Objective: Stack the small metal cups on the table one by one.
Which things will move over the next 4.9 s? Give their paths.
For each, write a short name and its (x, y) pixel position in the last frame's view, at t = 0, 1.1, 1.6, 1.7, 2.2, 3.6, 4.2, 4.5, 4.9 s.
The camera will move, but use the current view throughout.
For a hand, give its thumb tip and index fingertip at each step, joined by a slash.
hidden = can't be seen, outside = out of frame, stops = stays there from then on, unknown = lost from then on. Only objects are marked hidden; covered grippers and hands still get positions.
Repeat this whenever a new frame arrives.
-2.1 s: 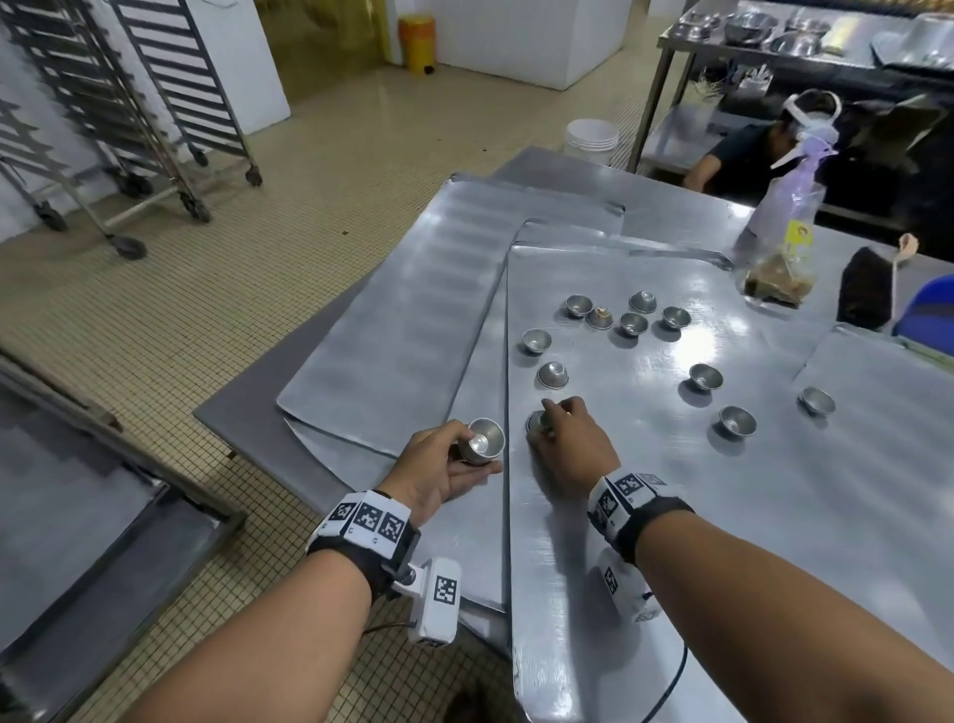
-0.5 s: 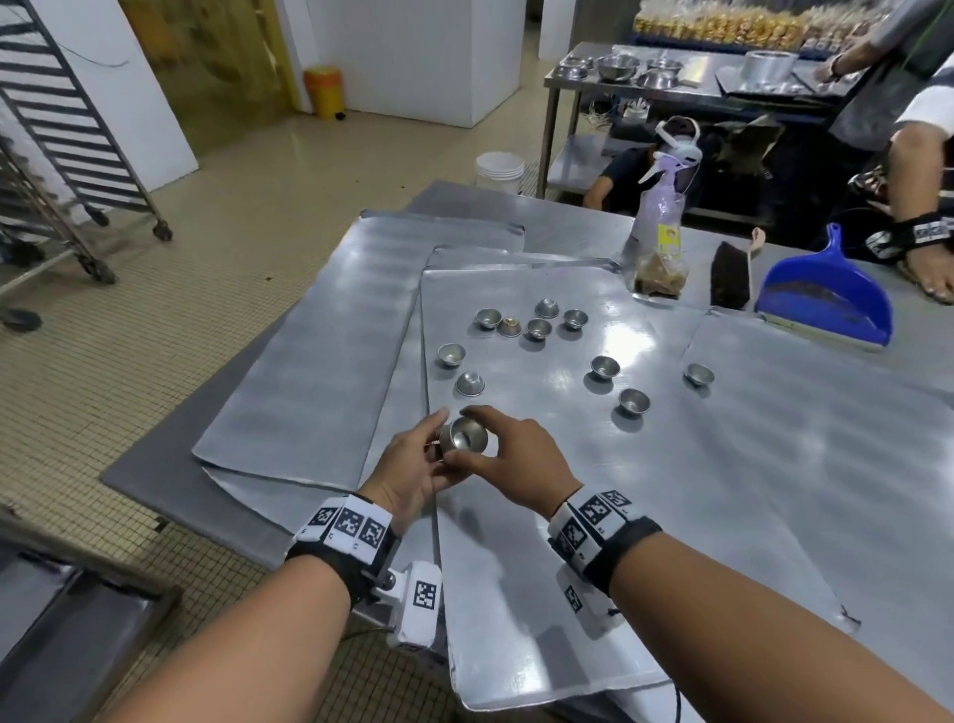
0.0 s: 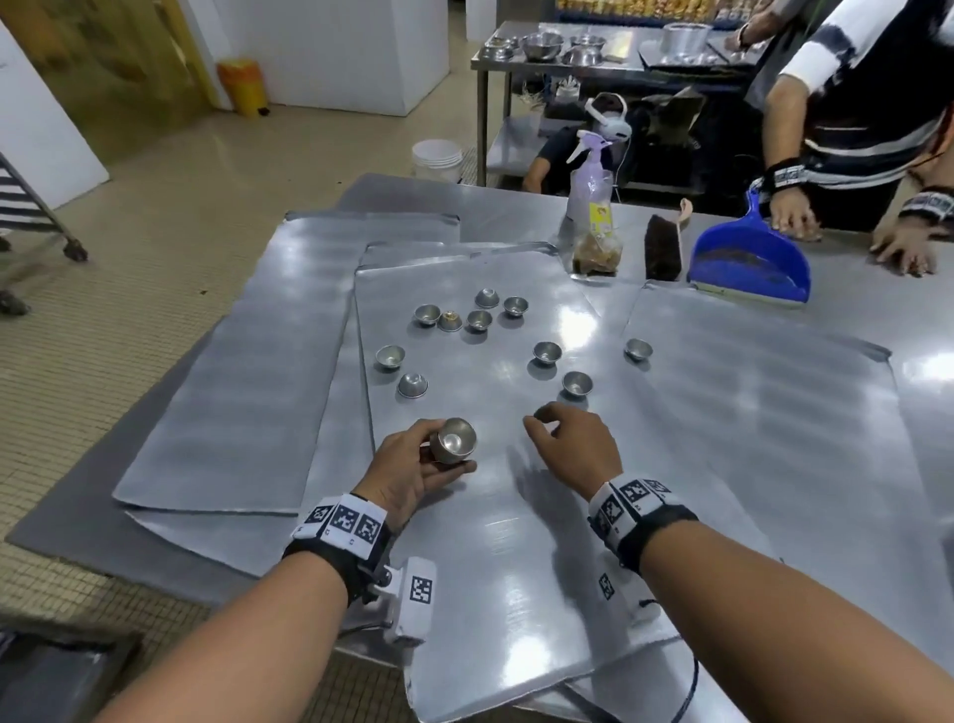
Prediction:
stack of small metal cups: (453, 441) (504, 436) (498, 431) (498, 429) (492, 432) (474, 431) (530, 446) (522, 445) (521, 446)
small metal cup: (577, 385) (584, 405) (553, 416) (533, 412) (500, 424) hidden hidden hidden hidden
small metal cup: (547, 353) (547, 353) (547, 353) (547, 353) (547, 353) (544, 361) (576, 400) (573, 405) (563, 399)
left hand: (444, 426)/(457, 437) (498, 420)/(508, 429) (494, 416)/(502, 426) (493, 411)/(504, 424) (478, 400)/(490, 421) (473, 408)/(476, 428) (535, 423)/(528, 439) (524, 421)/(524, 434) (478, 396)/(474, 408)
right hand: (527, 416)/(532, 419) (578, 414)/(585, 402) (538, 426)/(550, 401) (518, 425)/(528, 395) (485, 437)/(494, 404) (536, 367)/(542, 355) (571, 410)/(573, 401) (566, 411)/(569, 399) (556, 406)/(559, 393)

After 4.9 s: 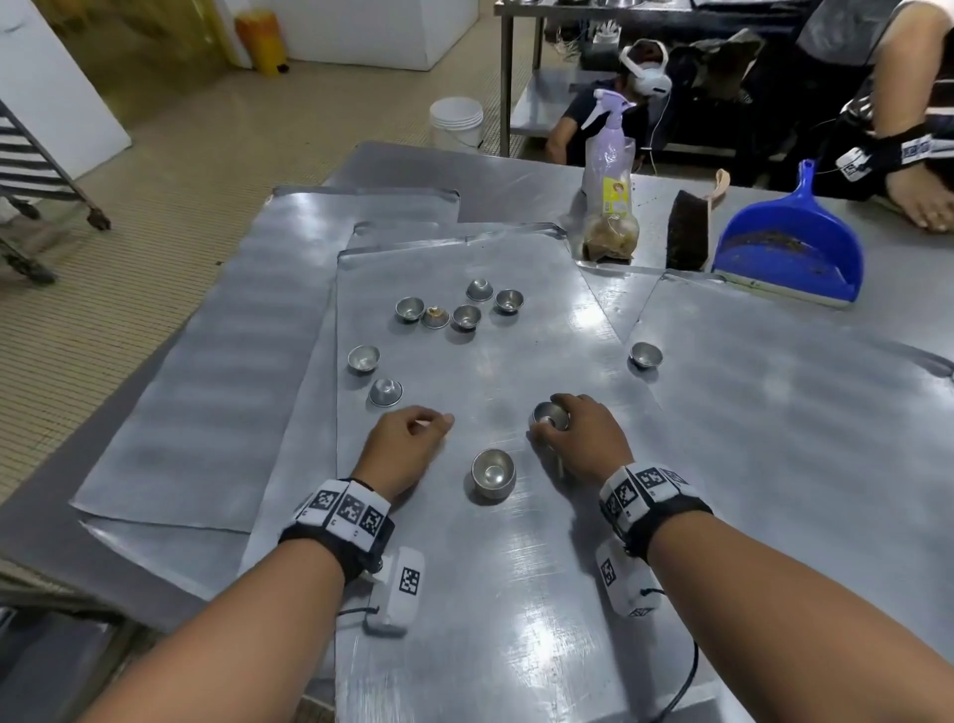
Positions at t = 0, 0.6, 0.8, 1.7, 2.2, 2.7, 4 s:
small metal cup: (550, 416) (549, 414) (549, 414) (550, 392) (435, 393) hidden hidden
small metal cup: (386, 392) (406, 389) (421, 397) (412, 400) (428, 401) (482, 369) (396, 410)
small metal cup: (644, 356) (644, 356) (644, 356) (644, 356) (644, 356) hidden (403, 403)
left hand: (449, 413)/(447, 425) (408, 389)/(400, 385) (427, 401)/(415, 396) (404, 385)/(420, 391) (406, 378)/(433, 389) (471, 351)/(489, 366) (379, 386)/(405, 394)
right hand: (541, 424)/(548, 407) (536, 420)/(548, 400) (536, 420)/(550, 399) (531, 400)/(550, 375) (422, 410)/(431, 370) (596, 354)/(608, 343) (373, 427)/(391, 379)

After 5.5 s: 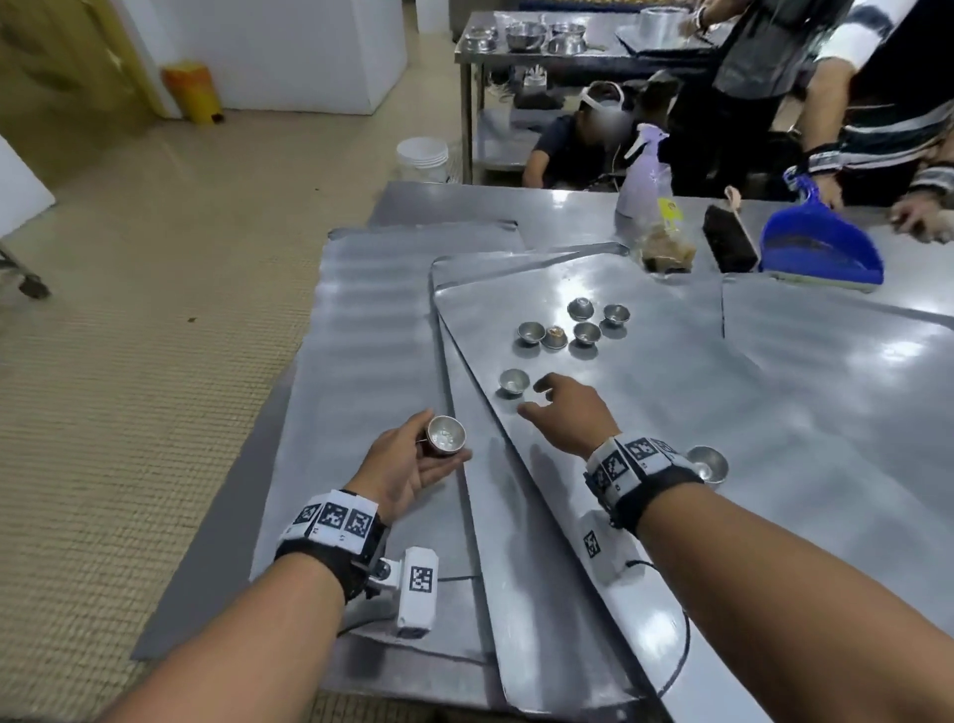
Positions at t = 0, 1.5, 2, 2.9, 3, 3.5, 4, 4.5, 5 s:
small metal cup: (443, 437) (437, 414) (437, 417) (443, 393) (446, 391) (444, 390) (439, 408) (438, 414) (452, 394)
small metal cup: (529, 334) (529, 334) (529, 334) (529, 334) (530, 331) (522, 347) (517, 378) (478, 385) hidden
left hand: (435, 410)/(449, 427) (433, 409)/(444, 413) (432, 413)/(444, 418) (432, 366)/(446, 387) (434, 365)/(446, 386) (435, 362)/(448, 383) (429, 387)/(445, 403) (428, 398)/(445, 407) (451, 388)/(461, 393)
right hand: (522, 403)/(537, 387) (502, 383)/(497, 383) (497, 395)/(509, 390) (507, 349)/(513, 345) (522, 341)/(526, 338) (523, 359)/(516, 354) (507, 384)/(514, 374) (457, 392)/(471, 367) (478, 355)/(484, 352)

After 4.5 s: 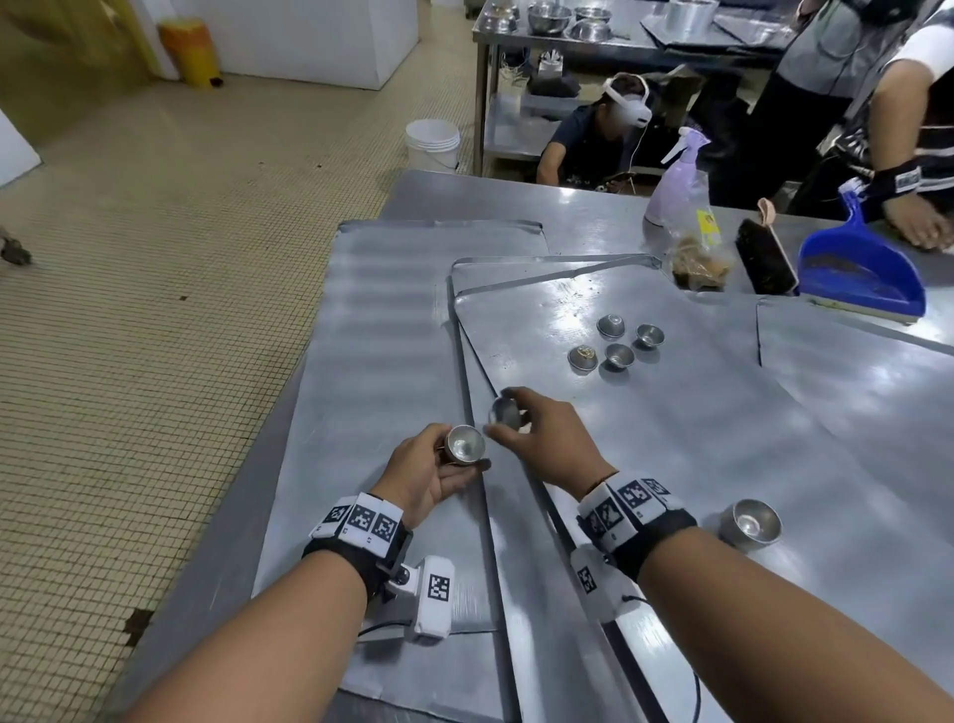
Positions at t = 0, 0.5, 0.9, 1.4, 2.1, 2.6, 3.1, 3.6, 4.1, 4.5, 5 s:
small metal cup: (462, 446) (479, 425) (473, 425) (472, 429) (462, 453) (464, 446) (488, 438) (493, 429) (486, 435) (478, 451) (460, 456)
small stained metal cup: (583, 358) (583, 358) (577, 355) (555, 376) (554, 416) (477, 441) hidden hidden hidden hidden hidden
small metal cup: (619, 356) (619, 356) (619, 356) (619, 356) (619, 356) (619, 356) (619, 356) (615, 349) (597, 370) (569, 413) (512, 427)
left hand: (453, 428)/(470, 438) (479, 419)/(489, 423) (473, 418)/(482, 423) (473, 423)/(483, 429) (460, 445)/(470, 451) (439, 419)/(478, 432) (479, 427)/(496, 435) (484, 416)/(495, 426) (480, 422)/(490, 430) (472, 446)/(483, 453) (450, 438)/(468, 452)
right hand: (487, 426)/(501, 395) (510, 383)/(514, 377) (569, 362)/(576, 348) (559, 379)/(563, 366) (545, 424)/(552, 397) (459, 452)/(464, 413) (502, 426)/(512, 401) (609, 360)/(620, 331) (586, 379)/(600, 372) (552, 425)/(568, 402) (493, 448)/(506, 407)

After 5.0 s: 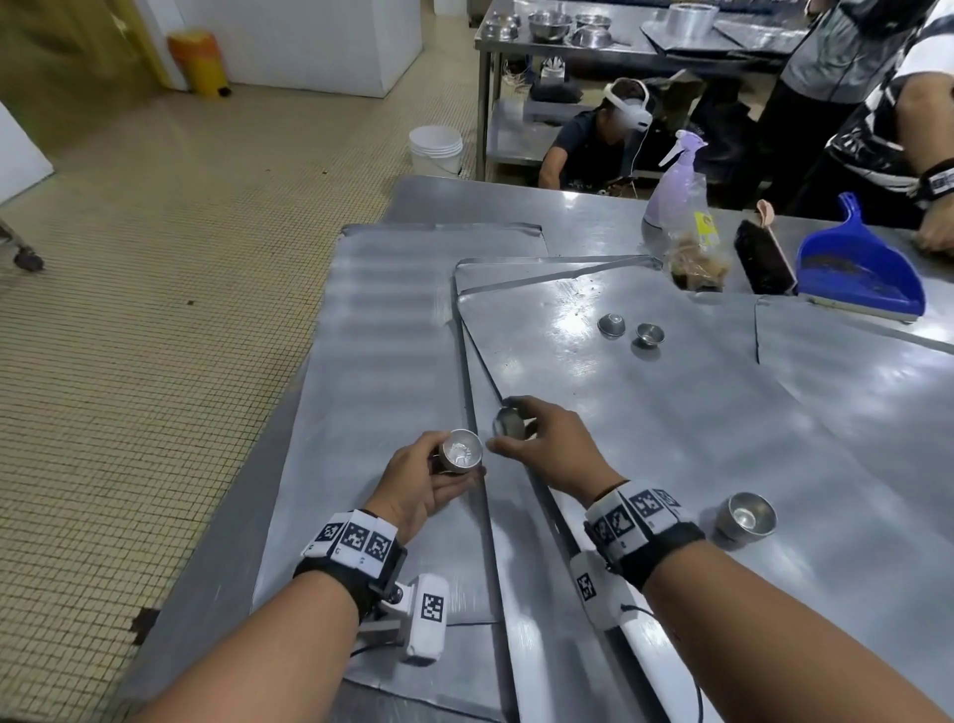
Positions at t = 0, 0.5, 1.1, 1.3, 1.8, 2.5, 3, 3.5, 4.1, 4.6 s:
small metal cup: (459, 452) (462, 437) (542, 382) (558, 380) (546, 388) (465, 420) (476, 420) (510, 406) (499, 423) (487, 445)
small metal cup: (510, 423) (469, 430) hidden hidden hidden hidden hidden hidden hidden hidden
small metal cup: (648, 337) (648, 337) (648, 331) (648, 330) (643, 334) (475, 412) hidden hidden hidden hidden
small metal cup: (611, 325) (611, 325) (611, 325) (611, 325) (611, 325) (611, 325) (611, 325) (610, 323) (586, 356) (569, 407)
left hand: (449, 434)/(467, 447) (434, 400)/(472, 428) (539, 363)/(550, 373) (555, 366)/(564, 375) (544, 374)/(552, 383) (448, 394)/(476, 410) (469, 402)/(482, 413) (502, 391)/(514, 398) (492, 407)/(506, 416) (481, 425)/(491, 437)
right hand: (491, 443)/(504, 403) (449, 451)/(464, 399) (631, 319)/(641, 312) (639, 341)/(646, 316) (632, 353)/(643, 340) (458, 440)/(465, 397) (546, 369)/(554, 362) (609, 325)/(615, 315) (577, 362)/(583, 358) (556, 417)/(572, 395)

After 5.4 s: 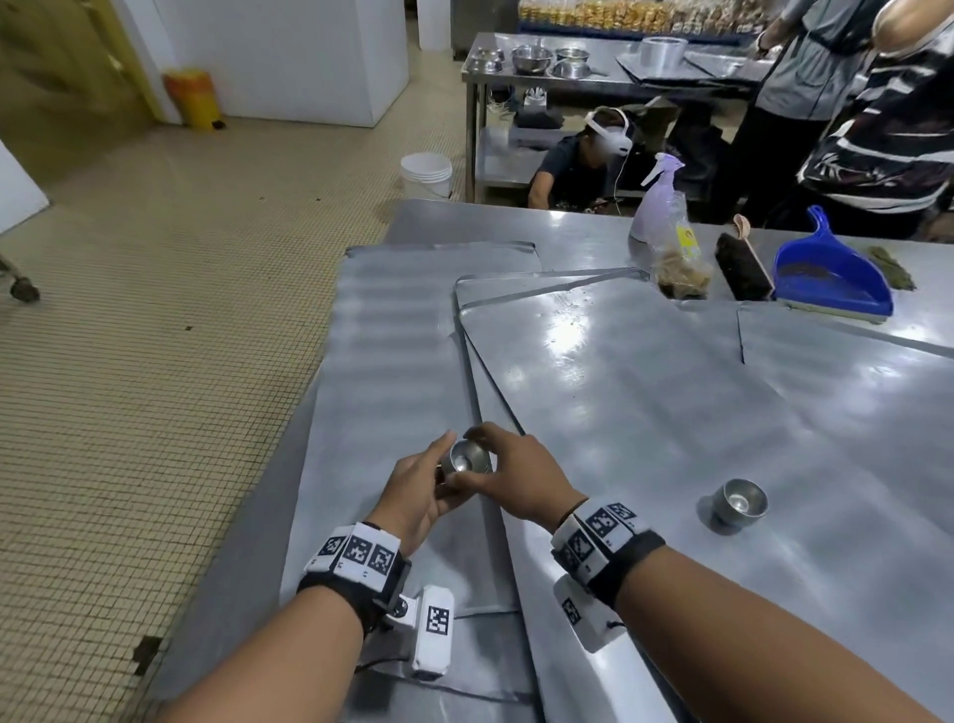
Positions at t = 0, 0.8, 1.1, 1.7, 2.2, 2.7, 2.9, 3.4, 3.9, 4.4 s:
stack of small metal cups: (739, 504) (739, 504) (744, 499) (755, 507) (879, 575) outside outside outside outside outside
small metal cup: (461, 464) (603, 487) (654, 516) (649, 504) (796, 531) outside outside outside outside outside
left hand: (451, 432)/(471, 452) (610, 476)/(607, 484) (661, 507)/(654, 511) (684, 531)/(649, 494) (818, 565)/(806, 527) outside outside outside outside outside
right hand: (448, 477)/(464, 437) (697, 500)/(721, 458) (725, 517)/(731, 487) (736, 522)/(739, 504) (834, 591)/(845, 551) outside outside outside outside outside

